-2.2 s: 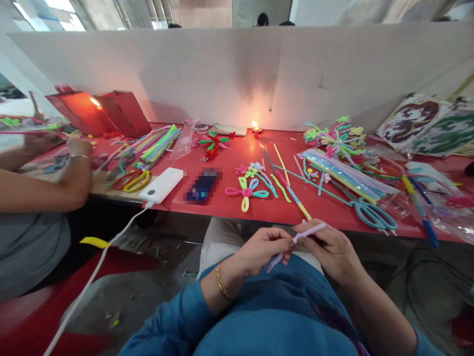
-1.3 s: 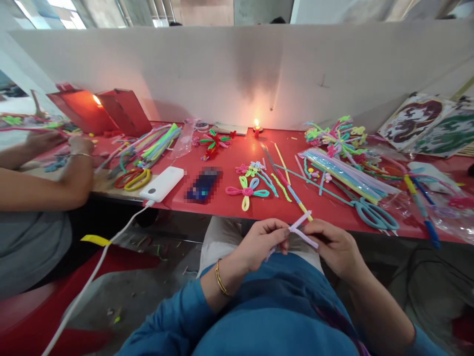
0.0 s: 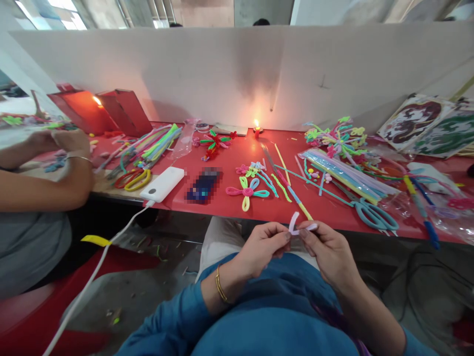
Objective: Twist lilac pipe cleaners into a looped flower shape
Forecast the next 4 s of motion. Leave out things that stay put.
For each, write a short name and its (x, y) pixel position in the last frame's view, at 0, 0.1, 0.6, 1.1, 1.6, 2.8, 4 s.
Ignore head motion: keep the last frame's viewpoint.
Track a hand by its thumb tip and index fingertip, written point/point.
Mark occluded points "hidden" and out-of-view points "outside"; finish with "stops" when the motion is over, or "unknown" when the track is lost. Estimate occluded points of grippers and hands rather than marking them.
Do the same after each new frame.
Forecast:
lilac pipe cleaner: (292, 231) (291, 230) (291, 232) (303, 236) (307, 233) (319, 224) (319, 225)
left hand: (295, 233)/(289, 241) (292, 230)/(287, 238) (294, 234)/(293, 240) (303, 245)/(302, 252) (299, 242)/(301, 254) (299, 254)/(297, 263) (302, 261)/(294, 265)
right hand: (299, 230)/(296, 230) (300, 232)/(297, 233) (305, 232)/(299, 232) (324, 219)/(319, 221) (307, 228)/(303, 232) (320, 218)/(318, 221) (319, 220)/(316, 225)

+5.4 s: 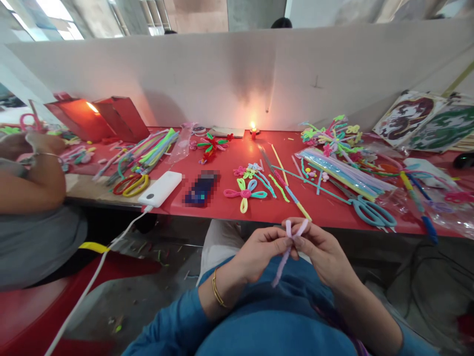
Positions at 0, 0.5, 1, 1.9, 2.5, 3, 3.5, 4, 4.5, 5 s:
lilac pipe cleaner: (289, 247) (290, 247) (287, 246) (292, 234) (291, 234) (295, 244) (293, 242) (290, 233) (295, 237) (293, 238)
left hand: (295, 239)/(296, 248) (293, 237)/(294, 247) (292, 237)/(292, 245) (295, 235)/(291, 242) (294, 235)/(289, 243) (296, 246)/(293, 255) (296, 243)/(292, 251) (289, 229)/(285, 240) (288, 241)/(290, 247) (289, 240)/(288, 245)
right hand: (294, 236)/(287, 230) (295, 232)/(290, 229) (309, 224)/(308, 213) (294, 239)/(295, 232) (295, 236)/(291, 234) (295, 239)/(285, 233) (294, 235)/(285, 228) (296, 236)/(291, 237) (297, 238)/(289, 231) (312, 221)/(306, 212)

